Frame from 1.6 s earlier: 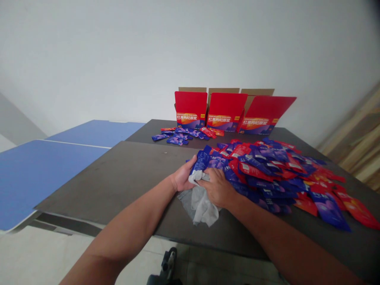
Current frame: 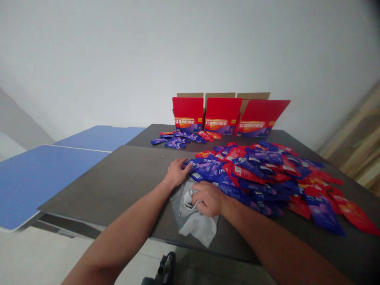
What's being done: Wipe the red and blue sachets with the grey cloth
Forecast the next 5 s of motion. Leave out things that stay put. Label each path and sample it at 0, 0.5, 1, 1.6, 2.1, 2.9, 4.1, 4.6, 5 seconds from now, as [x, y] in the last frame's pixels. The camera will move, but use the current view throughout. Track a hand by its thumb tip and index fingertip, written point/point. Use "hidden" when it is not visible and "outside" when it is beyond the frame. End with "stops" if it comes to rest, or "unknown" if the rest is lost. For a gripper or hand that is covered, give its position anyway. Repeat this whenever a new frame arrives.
grey cloth: [195, 216] [194, 216] [195, 217] [194, 216] [194, 203] [199, 201] [199, 201] [192, 205] [196, 203]
blue sachet: [174, 145] [174, 145] [178, 142] [161, 141] [174, 159] [191, 177] [190, 179] [189, 171] [189, 182]
left hand: [191, 165]/[188, 160] [176, 154]/[174, 152] [183, 148]/[174, 143] [163, 139]/[164, 139] [176, 156]/[181, 153] [194, 168]/[202, 169] [194, 165]/[200, 179] [189, 160]/[199, 171] [196, 166]/[199, 178]
right hand: [198, 204]/[195, 206] [196, 203]/[193, 206] [197, 205]/[193, 207] [196, 203]/[192, 205] [196, 183]/[193, 175] [208, 178]/[202, 167] [208, 176]/[203, 164] [198, 190]/[190, 189] [200, 181]/[194, 175]

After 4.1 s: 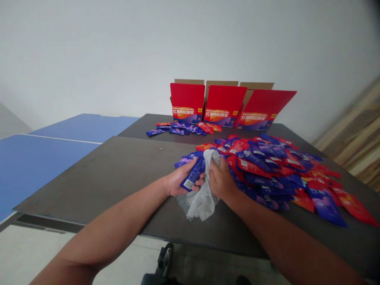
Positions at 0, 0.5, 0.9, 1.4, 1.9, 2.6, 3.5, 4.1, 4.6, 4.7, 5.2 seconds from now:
grey cloth: [202, 196] [195, 200] [199, 198] [202, 191] [197, 196] [205, 191] [199, 196] [200, 192] [196, 201] stops
blue sachet: [194, 173] [192, 164] [193, 177] [191, 167] [188, 157] [196, 172] [193, 174] [187, 166] [177, 149] [178, 149] [173, 159]
left hand: [198, 158]/[204, 173] [192, 153]/[202, 165] [199, 159]/[202, 172] [196, 157]/[199, 167] [190, 151]/[194, 145] [199, 161]/[206, 166] [193, 153]/[205, 169] [191, 167]/[199, 162] [185, 154]/[179, 142] [185, 155]/[179, 143] [173, 149]/[173, 154]
right hand: [211, 170]/[205, 157] [201, 185]/[192, 183] [203, 176]/[196, 169] [214, 167]/[210, 154] [205, 179]/[195, 176] [214, 168]/[209, 156] [207, 173]/[200, 164] [211, 170]/[208, 157] [204, 183]/[196, 179] [204, 183]/[196, 179] [200, 184]/[194, 181]

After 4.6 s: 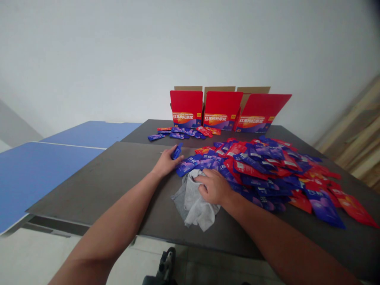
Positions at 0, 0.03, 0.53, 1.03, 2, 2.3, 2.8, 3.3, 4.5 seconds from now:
blue sachet: [176, 153] [177, 153] [173, 163] stops
blue sachet: hidden hidden hidden hidden [194, 134] [188, 131] [163, 147] [181, 156] [190, 164]
left hand: [184, 157]/[178, 146] [184, 159]/[178, 147] [173, 153]/[173, 158] [185, 143]/[185, 145] [198, 133]/[196, 136] [190, 129]/[190, 131] [156, 141]/[164, 136] [181, 151]/[183, 147] [190, 152]/[201, 160]
right hand: [202, 185]/[195, 181] [202, 185]/[194, 181] [199, 186]/[193, 183] [197, 188]/[193, 185] [195, 190]/[192, 186] [196, 188]/[193, 187] [198, 185]/[192, 182] [203, 180]/[196, 170] [206, 176]/[198, 168]

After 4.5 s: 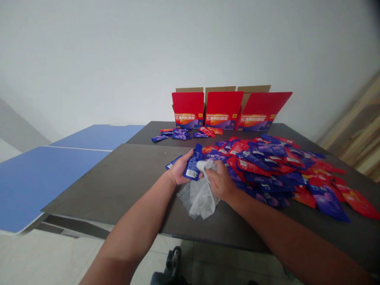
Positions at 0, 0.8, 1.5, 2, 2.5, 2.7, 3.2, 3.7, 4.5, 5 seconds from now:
blue sachet: [194, 163] [200, 171] [195, 161] [201, 161] [200, 171] [200, 163] [197, 156] [202, 167] stops
left hand: [194, 151]/[205, 159] [200, 153]/[210, 165] [193, 148]/[205, 157] [201, 156]/[205, 165] [207, 160]/[207, 170] [202, 156]/[205, 162] [195, 152]/[200, 152] [200, 155]/[210, 158] stops
right hand: [210, 174]/[202, 167] [209, 173]/[202, 166] [213, 168]/[209, 157] [204, 179]/[196, 174] [213, 168]/[209, 157] [213, 168]/[210, 157] [205, 174]/[197, 166] [209, 172]/[201, 162] [210, 168]/[206, 157] [212, 169]/[214, 155]

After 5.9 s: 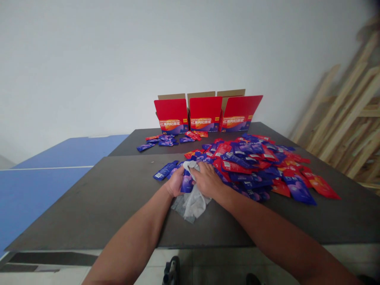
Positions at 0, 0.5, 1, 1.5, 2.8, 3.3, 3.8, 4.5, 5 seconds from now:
grey cloth: [192, 198] [193, 198] [187, 206] [187, 207] [188, 205] [188, 208] [187, 206] [189, 208] [195, 201]
blue sachet: [188, 180] [185, 171] [183, 163] [182, 156] [174, 162] stops
blue sachet: [145, 146] [145, 146] [145, 146] [145, 146] [148, 146] [149, 147] [136, 154] [183, 169] [188, 179]
right hand: [193, 178]/[188, 167] [199, 173]/[196, 163] [190, 190]/[186, 187] [189, 190]/[185, 187] [194, 195]/[189, 193] [191, 193]/[187, 191] [189, 189]/[185, 184] [188, 193]/[177, 189] [199, 175]/[194, 165]

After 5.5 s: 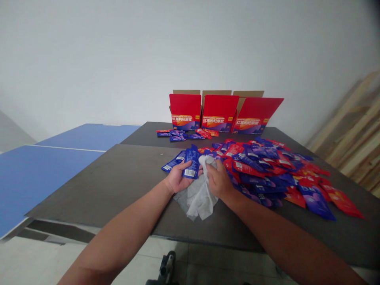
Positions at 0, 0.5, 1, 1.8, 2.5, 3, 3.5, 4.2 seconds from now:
grey cloth: [199, 194] [201, 193] [201, 191] [200, 198] [195, 199] [196, 199] [199, 196] [194, 203]
blue sachet: [192, 163] [196, 168] [186, 164] [192, 170] [189, 166] [189, 177] [194, 175] [182, 158]
left hand: [192, 163]/[198, 157] [196, 168]/[202, 160] [185, 156]/[198, 157] [191, 157]/[203, 163] [188, 156]/[201, 165] [187, 156]/[204, 167] [202, 178]/[202, 177] [186, 161]/[184, 149]
right hand: [208, 173]/[202, 163] [209, 174]/[201, 165] [213, 168]/[211, 155] [207, 177]/[198, 170] [200, 188]/[191, 187] [201, 179]/[192, 170] [205, 174]/[202, 161] [197, 188]/[196, 188]

